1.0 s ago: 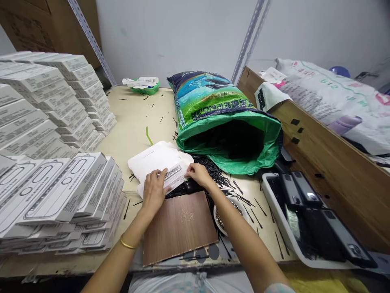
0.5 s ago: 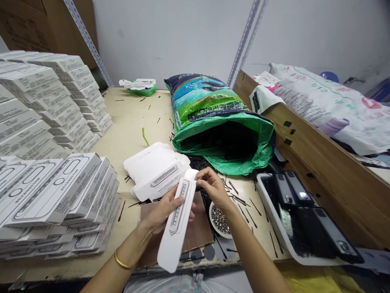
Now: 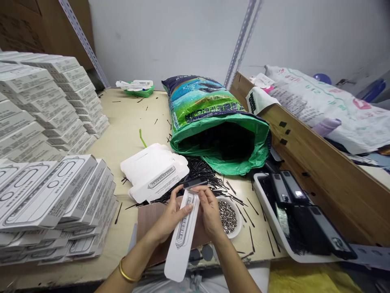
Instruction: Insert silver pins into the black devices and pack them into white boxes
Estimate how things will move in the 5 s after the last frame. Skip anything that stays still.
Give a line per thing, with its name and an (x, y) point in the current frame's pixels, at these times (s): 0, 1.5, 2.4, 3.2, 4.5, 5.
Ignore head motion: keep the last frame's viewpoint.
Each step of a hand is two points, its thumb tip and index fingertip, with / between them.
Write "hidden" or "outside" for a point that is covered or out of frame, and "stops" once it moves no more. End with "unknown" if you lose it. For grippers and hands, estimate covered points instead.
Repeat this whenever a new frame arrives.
white printed box: (183, 233) (172, 212) (180, 196) (180, 208) (59, 157) (59, 157)
left hand: (193, 203)/(183, 188) (185, 212)/(179, 191) (190, 202)/(176, 177) (187, 212)/(184, 195) (134, 169)/(132, 152) (211, 145)/(208, 141)
right hand: (198, 191)/(196, 188) (204, 175)/(207, 155) (212, 183)/(212, 185) (187, 195)/(185, 194) (216, 211)/(215, 208) (219, 210)/(216, 213)

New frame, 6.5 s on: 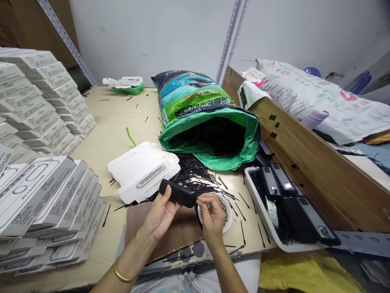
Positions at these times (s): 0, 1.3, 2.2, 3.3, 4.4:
black device: (178, 194) (174, 186) hidden (192, 175) (173, 211)
white printed box: (147, 180) (149, 204) (174, 237) (160, 194) (152, 226)
left hand: (171, 186)/(174, 181) (160, 196)/(166, 183) (183, 206)/(170, 185) (167, 200)/(158, 187) (164, 230)/(168, 207)
right hand: (200, 201)/(198, 203) (172, 174)/(176, 175) (184, 187)/(185, 192) (198, 178)/(196, 173) (176, 188)/(178, 192)

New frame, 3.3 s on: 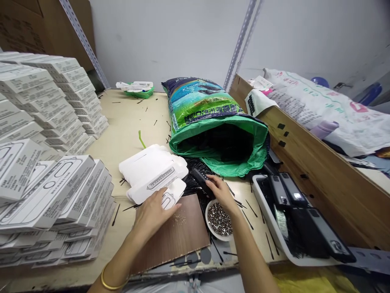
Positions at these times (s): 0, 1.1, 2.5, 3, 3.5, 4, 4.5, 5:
black device: (200, 178) (185, 214) hidden hidden hidden hidden hidden hidden
white printed box: (170, 196) (162, 227) (188, 204) (179, 207) (57, 148) (12, 190) (52, 162) (52, 162)
left hand: (177, 203)/(167, 189) (174, 232)/(177, 209) (192, 209)/(189, 196) (190, 211)/(177, 188) (104, 146)/(78, 145) (41, 159)/(26, 143) (198, 158)/(197, 150) (199, 145)/(197, 142)
right hand: (206, 182)/(204, 177) (187, 191)/(189, 195) (192, 189)/(196, 184) (187, 204)/(181, 201) (202, 200)/(200, 191) (204, 202)/(202, 198) (217, 213)/(216, 217) (225, 210)/(223, 211)

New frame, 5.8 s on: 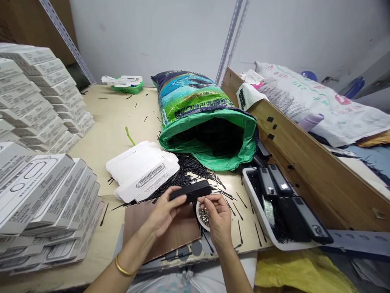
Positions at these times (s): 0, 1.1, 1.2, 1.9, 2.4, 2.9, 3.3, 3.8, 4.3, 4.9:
black device: (190, 192) (146, 200) (177, 222) (172, 203) (178, 213) stops
white printed box: (147, 179) (147, 179) (147, 179) (147, 179) (147, 179) (151, 177) (159, 223) (172, 238) (168, 239) (169, 202)
left hand: (187, 199)/(184, 188) (164, 210)/(159, 187) (179, 229)/(180, 214) (177, 202)/(173, 189) (185, 206)/(180, 198) (151, 182)/(148, 168) (166, 197)/(179, 198) (180, 203)/(169, 187) (180, 206)/(164, 183) (174, 217)/(164, 179)
right hand: (207, 199)/(207, 200) (206, 206)/(208, 203) (212, 204)/(214, 202) (208, 203)/(208, 204) (202, 192)/(200, 193) (172, 170)/(174, 171) (187, 180)/(192, 181) (185, 190)/(188, 184) (183, 192)/(180, 192) (191, 180)/(190, 182)

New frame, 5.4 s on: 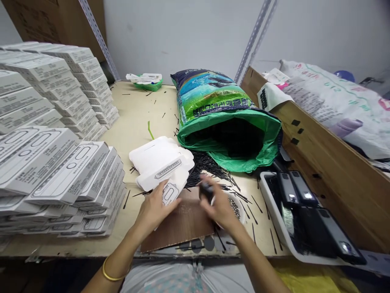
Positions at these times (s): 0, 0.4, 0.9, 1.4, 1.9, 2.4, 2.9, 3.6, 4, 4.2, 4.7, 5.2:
white printed box: (170, 192) (183, 194) (183, 191) (192, 197) (189, 200) (150, 170) (67, 155) stops
black device: hidden hidden hidden hidden hidden hidden hidden hidden (191, 173) (190, 182) (192, 189) (191, 189)
left hand: (178, 199)/(167, 182) (187, 204)/(181, 184) (184, 200)/(183, 176) (196, 207)/(195, 189) (196, 204)/(185, 177) (162, 174)/(150, 151) (175, 153)/(169, 138) (222, 147)/(222, 141) (202, 183)/(200, 175) (191, 180)/(196, 178) (193, 185)/(199, 184) (191, 187)/(195, 185)
right hand: (200, 197)/(198, 178) (207, 175)/(203, 172) (222, 176)/(222, 179) (201, 184)/(203, 177) (197, 192)/(193, 186) (215, 191)/(210, 183) (223, 207)/(222, 208) (237, 198)/(234, 198) (219, 195)/(217, 196) (214, 198)/(212, 198) (214, 201)/(212, 201) (214, 203)/(211, 203)

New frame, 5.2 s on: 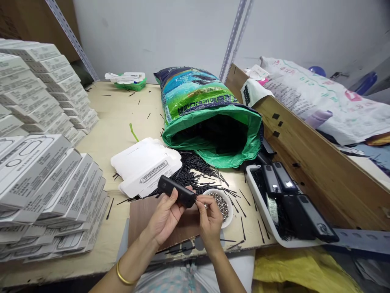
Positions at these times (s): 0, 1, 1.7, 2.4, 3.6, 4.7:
black device: (177, 191) (172, 188) (186, 207) (186, 207) hidden (192, 176)
white printed box: (151, 173) (151, 173) (154, 174) (158, 222) (161, 234) (168, 195)
left hand: (177, 189)/(182, 186) (175, 188)/(176, 186) (150, 181)/(152, 165) (172, 208)/(185, 205) (180, 197)/(164, 177) (173, 202)/(170, 181)
right hand: (201, 204)/(198, 204) (207, 186)/(205, 186) (174, 168)/(176, 169) (178, 194)/(187, 198) (182, 193)/(179, 190) (193, 175)/(201, 167)

